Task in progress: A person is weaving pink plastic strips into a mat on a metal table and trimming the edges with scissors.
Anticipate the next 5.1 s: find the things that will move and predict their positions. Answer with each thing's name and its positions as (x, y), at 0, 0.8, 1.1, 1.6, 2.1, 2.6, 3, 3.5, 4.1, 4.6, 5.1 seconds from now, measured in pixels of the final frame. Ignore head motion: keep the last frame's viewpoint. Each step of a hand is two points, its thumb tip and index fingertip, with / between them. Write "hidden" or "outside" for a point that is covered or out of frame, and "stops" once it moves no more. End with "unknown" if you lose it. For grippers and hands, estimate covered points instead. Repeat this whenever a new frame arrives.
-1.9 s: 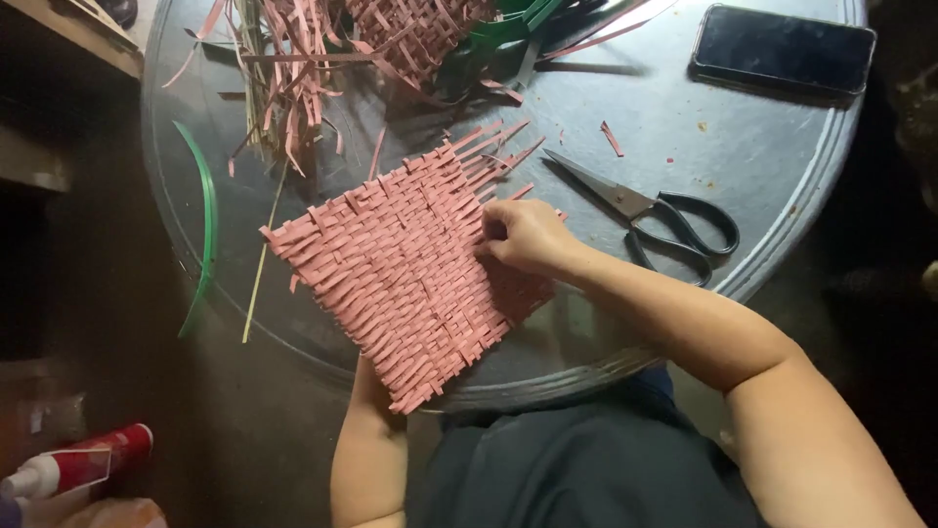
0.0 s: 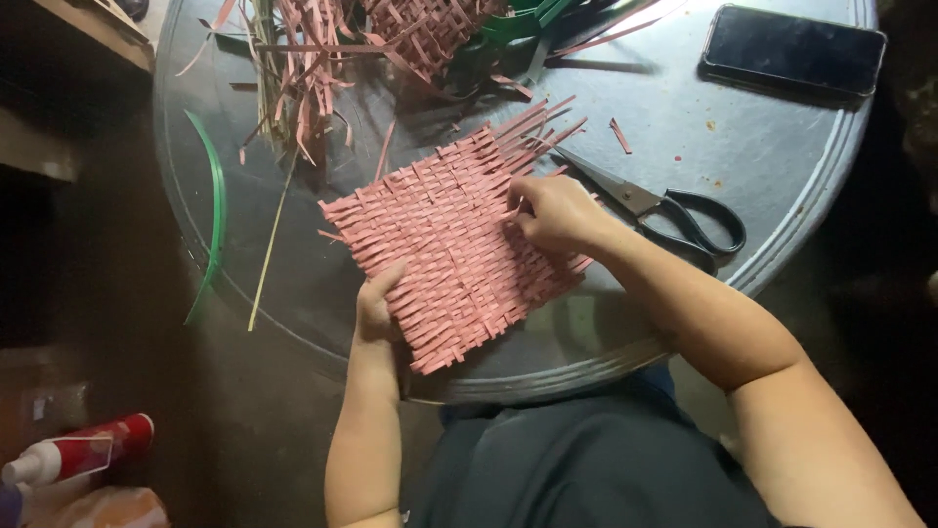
left hand: (419, 262)/(404, 234) (449, 270)/(398, 236) (450, 272)/(407, 241) (449, 272)/(414, 242) (472, 268)/(472, 265) (498, 248)/(495, 239) (497, 248)/(499, 242) (498, 251)/(498, 241) (499, 248)/(491, 240) (499, 250)/(497, 248) (503, 256)/(500, 247)
right hand: (521, 218)/(513, 209) (523, 211)/(507, 209) (520, 213)/(506, 215) (520, 226)/(507, 219) (522, 223)/(510, 215) (535, 201)/(528, 198) (541, 213)/(523, 210) (541, 212)/(522, 212) (538, 221)/(516, 223) (525, 222)/(518, 228) (525, 226)/(514, 232)

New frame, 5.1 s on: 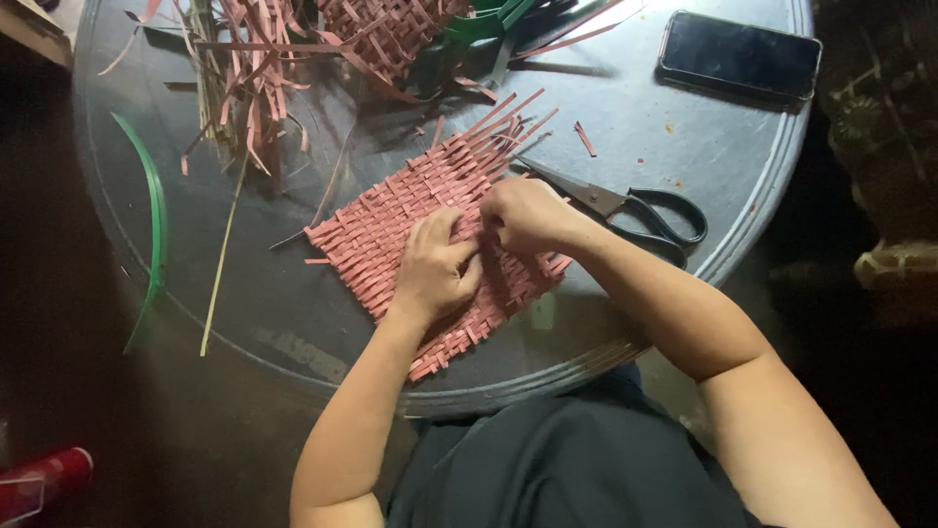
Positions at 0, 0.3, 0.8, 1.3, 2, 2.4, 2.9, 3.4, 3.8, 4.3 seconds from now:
left hand: (478, 259)/(475, 249) (474, 257)/(473, 245) (470, 254)/(469, 245) (471, 252)/(469, 248) (464, 248)/(463, 245) (462, 245)/(465, 240) (461, 236)/(457, 221) (468, 249)/(465, 242) stops
right hand: (500, 227)/(489, 233) (497, 226)/(488, 228) (501, 222)/(489, 217) (512, 220)/(508, 201) (504, 218)/(513, 210) (491, 220)/(490, 192) (486, 224)/(494, 203) (530, 195)/(529, 174) (608, 135)/(608, 130) (526, 207)/(511, 199)

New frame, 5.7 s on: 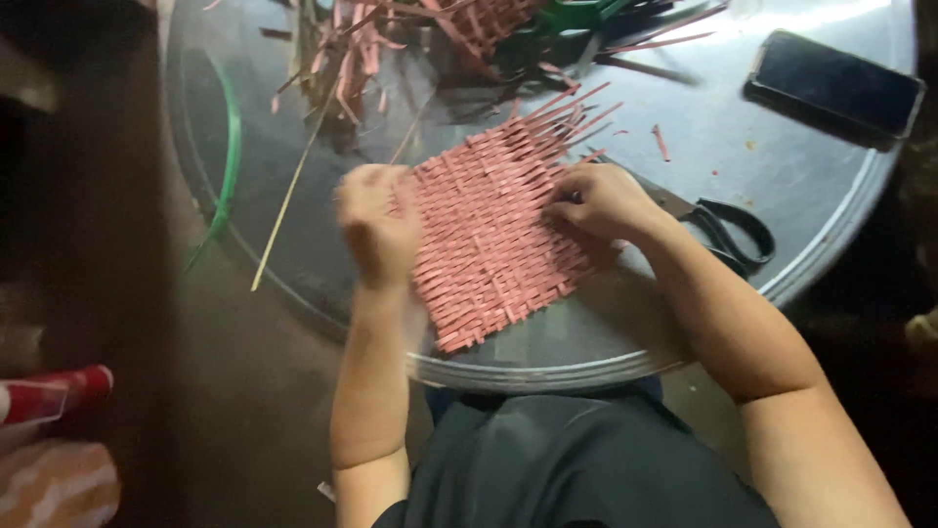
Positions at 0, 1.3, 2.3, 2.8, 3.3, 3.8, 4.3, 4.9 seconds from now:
thin pale yellow strip: (284, 202) hidden (627, 195) (702, 157) (690, 152) stops
left hand: (396, 190)/(401, 178) (496, 229)/(491, 218) (519, 246)/(519, 233) stops
right hand: (547, 209)/(547, 206) (552, 216)/(543, 219) (555, 213)/(569, 210) (596, 159)/(592, 148) (560, 206)/(545, 200) (557, 206)/(543, 198) (552, 214)/(538, 207) (543, 204)/(537, 203)

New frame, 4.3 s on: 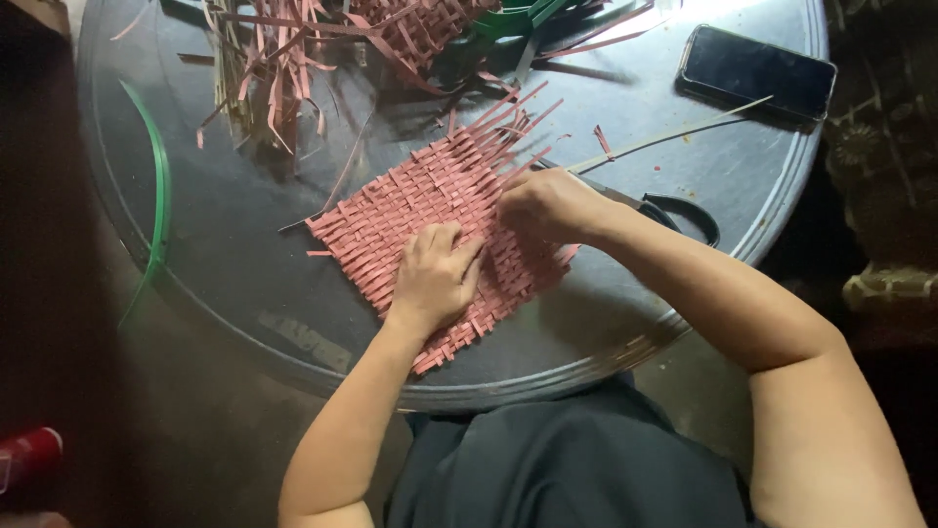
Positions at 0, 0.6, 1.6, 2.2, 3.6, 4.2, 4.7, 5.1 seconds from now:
right hand: (512, 224)/(497, 219) (502, 215)/(496, 215) (498, 223)/(501, 225) (500, 225)/(498, 225) (529, 200)/(513, 193) (553, 188)/(549, 183) (559, 204)/(553, 194) (560, 195)/(557, 196)

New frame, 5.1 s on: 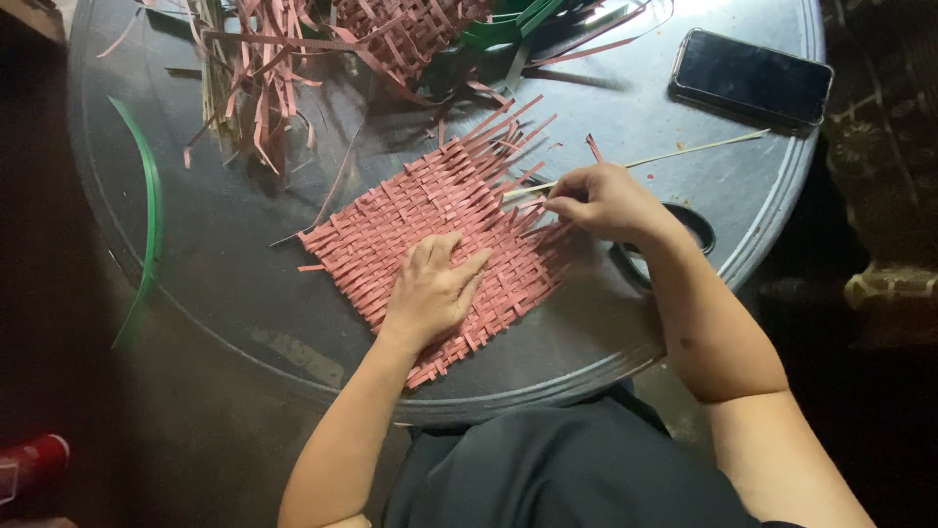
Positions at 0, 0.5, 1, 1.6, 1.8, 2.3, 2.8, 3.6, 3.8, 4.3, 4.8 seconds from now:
left hand: (481, 277)/(487, 254) (481, 276)/(487, 255) (482, 277)/(488, 254) (477, 276)/(478, 260) stops
right hand: (551, 206)/(549, 206) (543, 217)/(538, 208) (529, 214)/(523, 200) (529, 248)/(511, 239) (526, 251)/(509, 244) (498, 260)/(489, 252) (490, 247)/(482, 245) (500, 238)/(501, 244) stops

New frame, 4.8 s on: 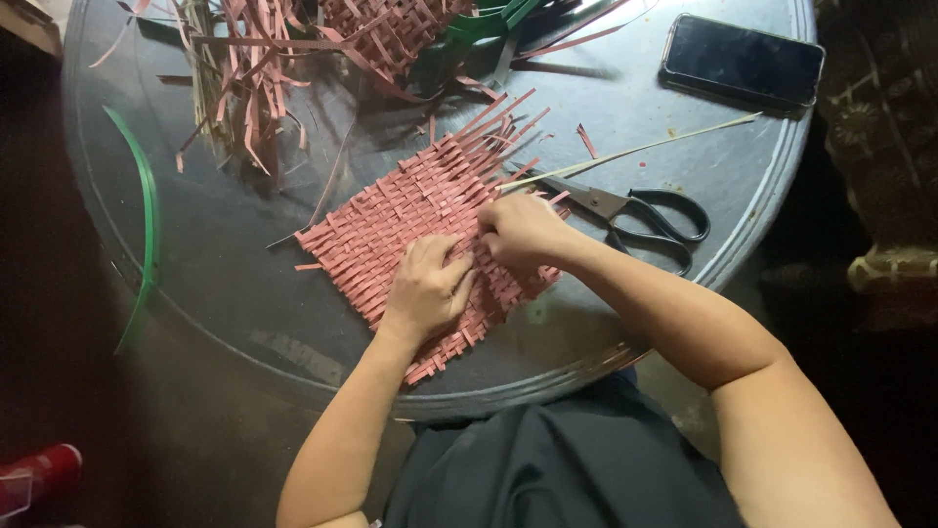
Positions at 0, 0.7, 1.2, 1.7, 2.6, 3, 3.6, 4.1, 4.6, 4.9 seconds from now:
right hand: (488, 240)/(487, 240) (486, 241)/(488, 242) (492, 239)/(485, 228) (500, 242)/(492, 240) (515, 237)/(507, 226) (510, 250)/(504, 232) (505, 264)/(496, 241) (515, 253)/(503, 223) (511, 256)/(499, 229) (511, 263)/(495, 235)

